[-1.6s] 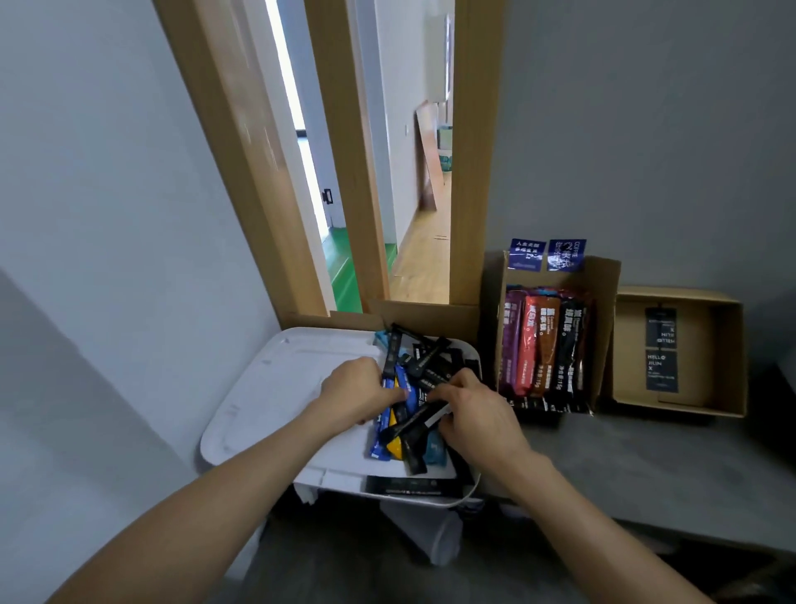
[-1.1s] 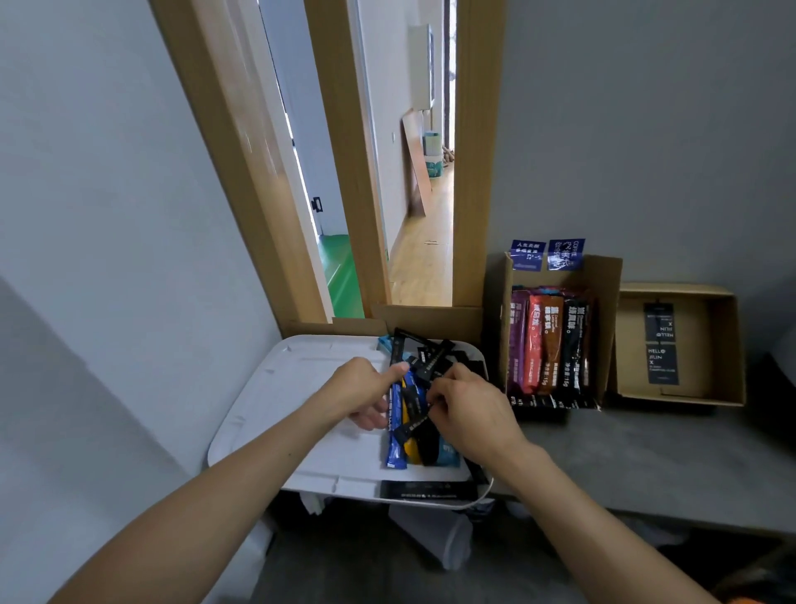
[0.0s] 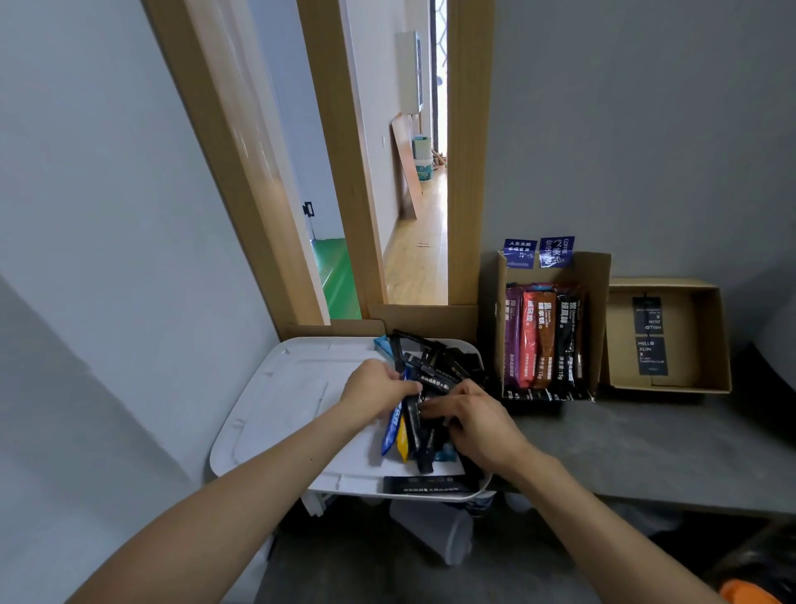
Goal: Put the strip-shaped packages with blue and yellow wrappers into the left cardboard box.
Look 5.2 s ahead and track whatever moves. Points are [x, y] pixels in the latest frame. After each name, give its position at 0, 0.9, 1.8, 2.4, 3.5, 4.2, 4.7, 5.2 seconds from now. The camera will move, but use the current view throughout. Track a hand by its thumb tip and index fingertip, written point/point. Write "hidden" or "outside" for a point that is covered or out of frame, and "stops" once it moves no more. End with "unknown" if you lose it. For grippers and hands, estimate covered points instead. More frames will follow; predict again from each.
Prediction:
light blue stick packet: [444, 451] [444, 451] [413, 424] [400, 357] [357, 346] [392, 301] [476, 280] [567, 316]
light blue stick packet: [384, 347] [384, 347] [384, 347] hidden [388, 350] [450, 305] [531, 289] [633, 327]
dark blue stick packet: [393, 425] [356, 407] [358, 351] [346, 398] [324, 408] [363, 388] [418, 376] [433, 346]
dark blue stick packet: hidden [378, 422] [357, 374] [343, 343] [321, 349] [349, 316] [399, 299] [436, 268]
yellow stick packet: [403, 433] [362, 427] [344, 417] [332, 410] [305, 407] [340, 388] [394, 378] [405, 345]
long black packet with white lettering: [402, 371] [383, 367] [381, 354] [377, 352] [370, 367] [404, 321] [433, 300] [469, 275]
left hand: [423, 383]/[404, 396] [383, 376]/[368, 357] [359, 360]/[358, 340] [372, 354]/[348, 316] [354, 360]/[345, 341] [379, 327]/[375, 310] [427, 307]/[420, 293] [472, 264]/[458, 284]
right hand: [455, 422]/[419, 406] [433, 404]/[421, 383] [419, 411]/[412, 411] [407, 341]/[412, 336] [394, 370]/[413, 372] [444, 335]/[426, 333] [453, 340]/[452, 335] [499, 373]/[500, 359]

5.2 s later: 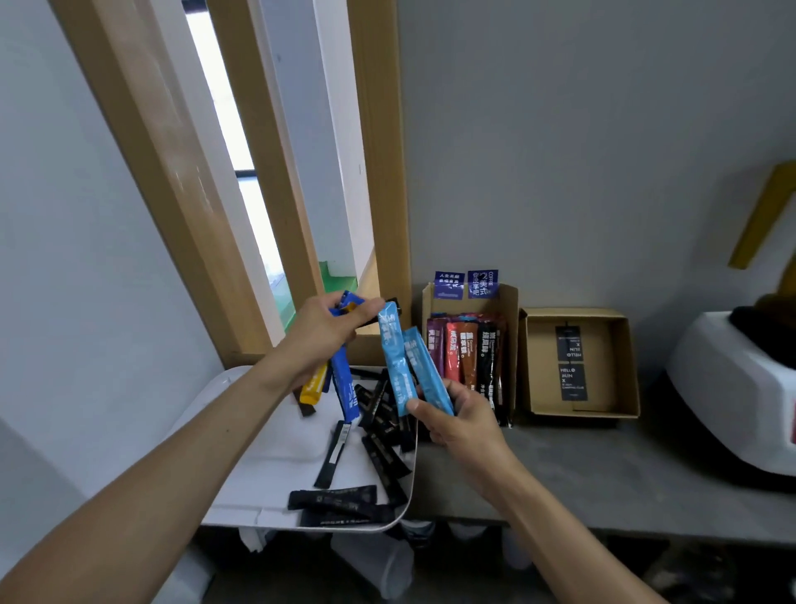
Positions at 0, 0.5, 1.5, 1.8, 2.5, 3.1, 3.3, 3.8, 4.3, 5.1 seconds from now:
light blue stick packet: [397, 357] [475, 370] stops
light blue stick packet: [427, 371] [460, 366] [466, 360] [455, 358] [459, 384] [475, 382] [474, 382] [507, 353] [500, 334] [469, 369]
dark blue stick packet: [343, 377] [377, 379] [375, 399] [378, 393] [423, 377] [450, 369] [447, 377] [442, 363] [452, 382] [449, 374]
dark blue stick packet: [348, 303] [389, 295] [350, 319] [337, 314] [344, 290] [383, 314] [389, 318] [360, 351] [412, 324] [406, 312]
yellow stick packet: [316, 377] [346, 371] [341, 394] [344, 393] [376, 377] [362, 407] [354, 413] [336, 444] [338, 411] [342, 401]
long black packet with white lettering: [379, 309] [379, 316] [380, 329] [375, 314] [376, 279] [409, 296] [413, 303] [404, 345] hidden hidden
left hand: [382, 299]/[371, 317] [417, 298]/[411, 311] [373, 329]/[373, 317] [360, 318]/[359, 304] [364, 292]/[366, 271] [391, 316]/[411, 308] [426, 326]/[417, 312] [392, 347]/[393, 351] [449, 326]/[446, 317] [432, 313]/[430, 323]
right hand: [409, 403]/[414, 388] [441, 385]/[445, 375] [453, 378]/[462, 368] [439, 380]/[455, 365] [432, 420]/[446, 407] [432, 418]/[463, 409] [432, 421]/[459, 398] [464, 361]/[467, 357] [442, 362]/[469, 349] [439, 414]/[451, 390]

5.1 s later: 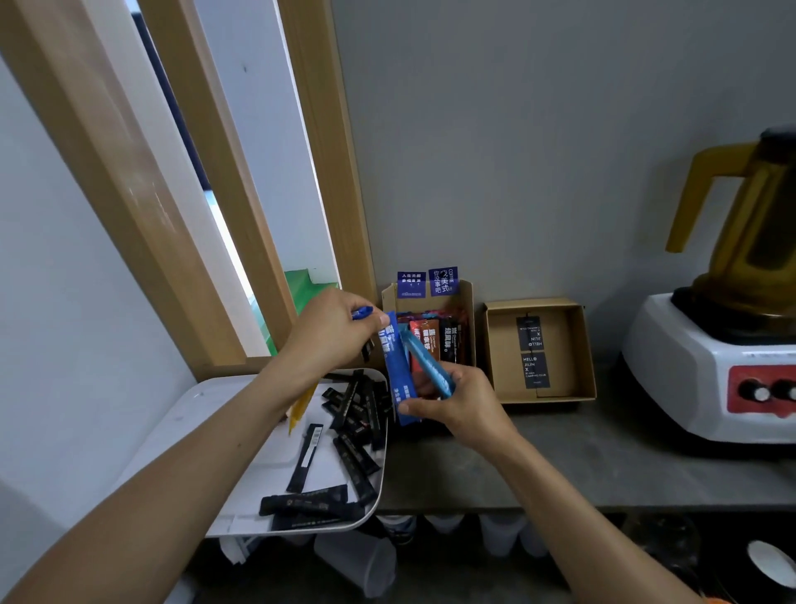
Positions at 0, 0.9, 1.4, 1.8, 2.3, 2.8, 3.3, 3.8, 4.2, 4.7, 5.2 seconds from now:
light blue stick packet: [428, 364] [444, 355] [430, 329] [404, 356] [409, 348] [428, 378] [479, 351] [454, 362] [456, 353] stops
dark blue stick packet: [398, 369] [414, 399] [417, 369] [421, 370] stops
dark blue stick packet: [362, 313] [373, 342] [334, 351] [325, 389] [321, 377] [397, 308] [411, 281] [370, 295] [368, 314] [357, 319] [360, 289]
yellow stick packet: [302, 403] [315, 427] [302, 446] [303, 454] [298, 444] [327, 388] [359, 365] [358, 387] [359, 403] [335, 409] [329, 378]
long black packet with white lettering: hidden hidden [366, 382] [362, 382] [362, 377] [392, 347] [423, 318] [417, 307] [417, 315] [421, 327] [416, 343]
left hand: [386, 312]/[386, 322] [405, 345]/[402, 349] [366, 348]/[366, 352] [355, 351]/[358, 360] [356, 339]/[359, 349] [429, 310]/[424, 321] [443, 291]/[434, 296] [396, 302]/[396, 289] [392, 319]/[395, 304] [394, 333]/[384, 318] [387, 295]/[387, 282]
right hand: [399, 409]/[411, 385] [416, 374]/[416, 366] [424, 345]/[432, 333] [414, 366]/[408, 366] [419, 372]/[407, 372] [421, 386]/[416, 379] [443, 378]/[450, 364] [438, 376]/[445, 365] [429, 381]/[430, 369] [451, 338]/[463, 321] [427, 388]/[430, 378]

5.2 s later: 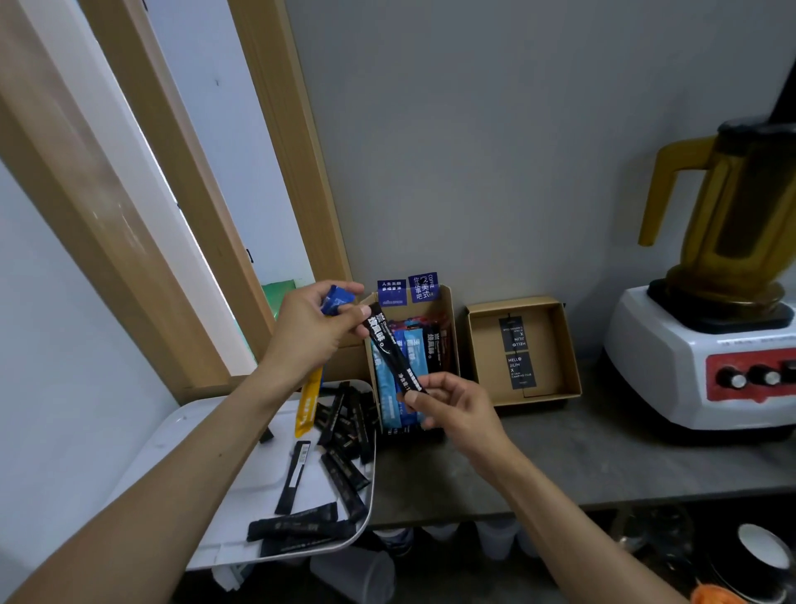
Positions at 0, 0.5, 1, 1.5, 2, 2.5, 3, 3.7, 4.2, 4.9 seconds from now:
dark blue stick packet: [336, 303] [421, 310] [432, 307] [392, 281] [370, 310] [354, 336] [416, 310] [434, 305] [390, 324] [378, 356]
yellow stick packet: [308, 396] [360, 388] [384, 378] [392, 366] [398, 366] [402, 369] [432, 369] [447, 355] stops
long black packet with white lettering: [394, 354] [438, 368] [445, 358] [433, 356] stops
left hand: [364, 307]/[363, 293] [427, 317]/[426, 318] [437, 323]/[436, 322] [417, 272]/[407, 290] [388, 270]/[393, 287] [396, 315]/[386, 307] [430, 325]/[432, 323] [446, 325]/[438, 323] [419, 275]/[417, 280] [389, 304]/[397, 310]
right hand: [410, 398]/[413, 387] [432, 417]/[454, 396] [425, 408]/[425, 390] [417, 404]/[416, 391] [407, 391]/[419, 378] [404, 400]/[410, 382] [429, 413]/[442, 398] [417, 412]/[423, 387] [410, 414]/[416, 392] [414, 424]/[418, 408]

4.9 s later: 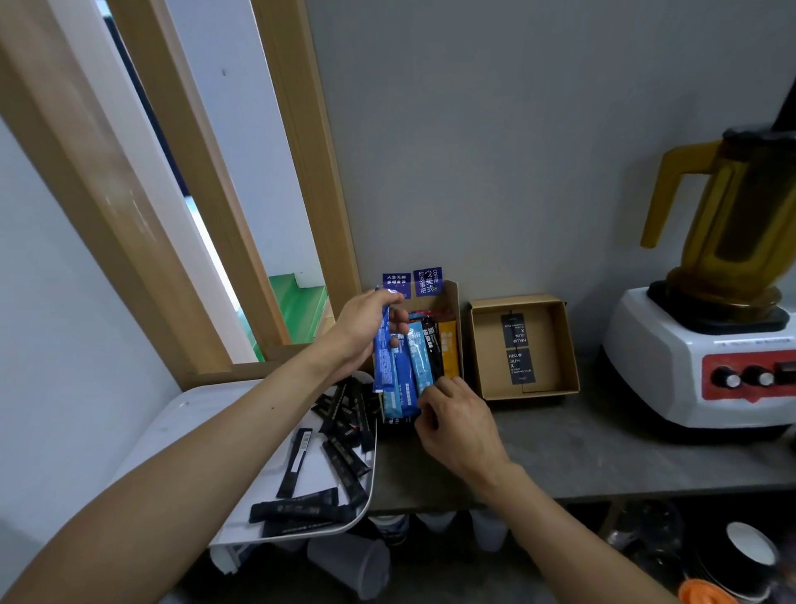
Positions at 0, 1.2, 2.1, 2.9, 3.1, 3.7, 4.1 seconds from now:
dark blue stick packet: [383, 346] [392, 372] [400, 362] [415, 371] [403, 372] [408, 365] [406, 445]
left hand: [396, 295]/[403, 302] [414, 327]/[416, 333] [405, 315]/[417, 322] [395, 323]/[395, 320] [393, 319]/[396, 310] [404, 327]/[415, 321] [397, 318]/[410, 320]
right hand: [416, 414]/[420, 398] [440, 421]/[433, 396] [419, 394]/[418, 383] [417, 406]/[434, 390] [418, 406]/[427, 400] [410, 404]/[417, 387] [407, 422]/[401, 405]

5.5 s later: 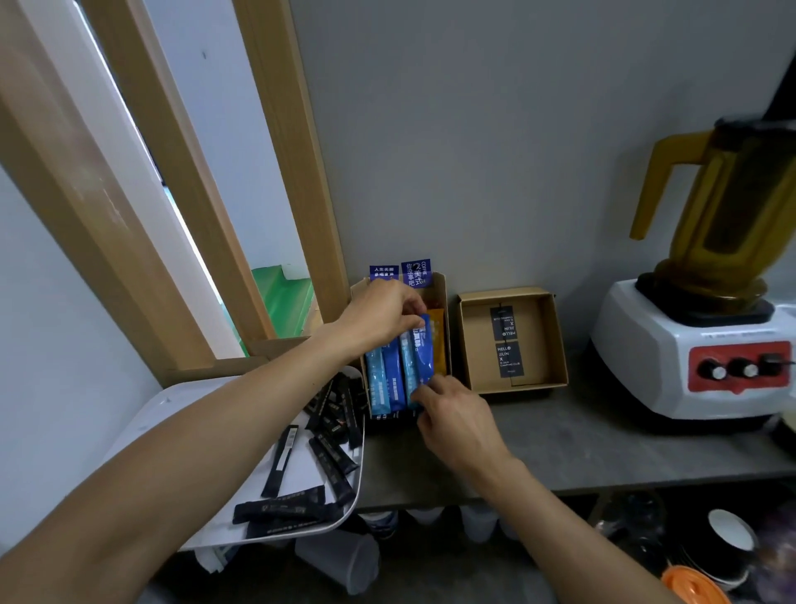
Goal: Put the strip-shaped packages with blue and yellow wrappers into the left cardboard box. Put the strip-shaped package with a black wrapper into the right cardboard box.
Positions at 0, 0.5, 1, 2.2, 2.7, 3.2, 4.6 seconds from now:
small black sachet: hidden hidden hidden [238, 407] [249, 443] hidden hidden
bunch of small black sachets: [333, 433] [333, 433] [333, 433] [327, 458] [318, 443] [312, 455] [293, 438]
left hand: [424, 320]/[424, 313] [423, 313]/[422, 308] [425, 314]/[421, 305] [254, 424]/[258, 402] [272, 460]/[280, 412] [276, 496]/[290, 434] [284, 480]/[281, 380]
right hand: [413, 408]/[407, 387] [409, 408]/[407, 389] [412, 407]/[413, 386] [300, 407]/[322, 370] [297, 389]/[300, 370] [310, 383]/[312, 378] [285, 462]/[298, 415]

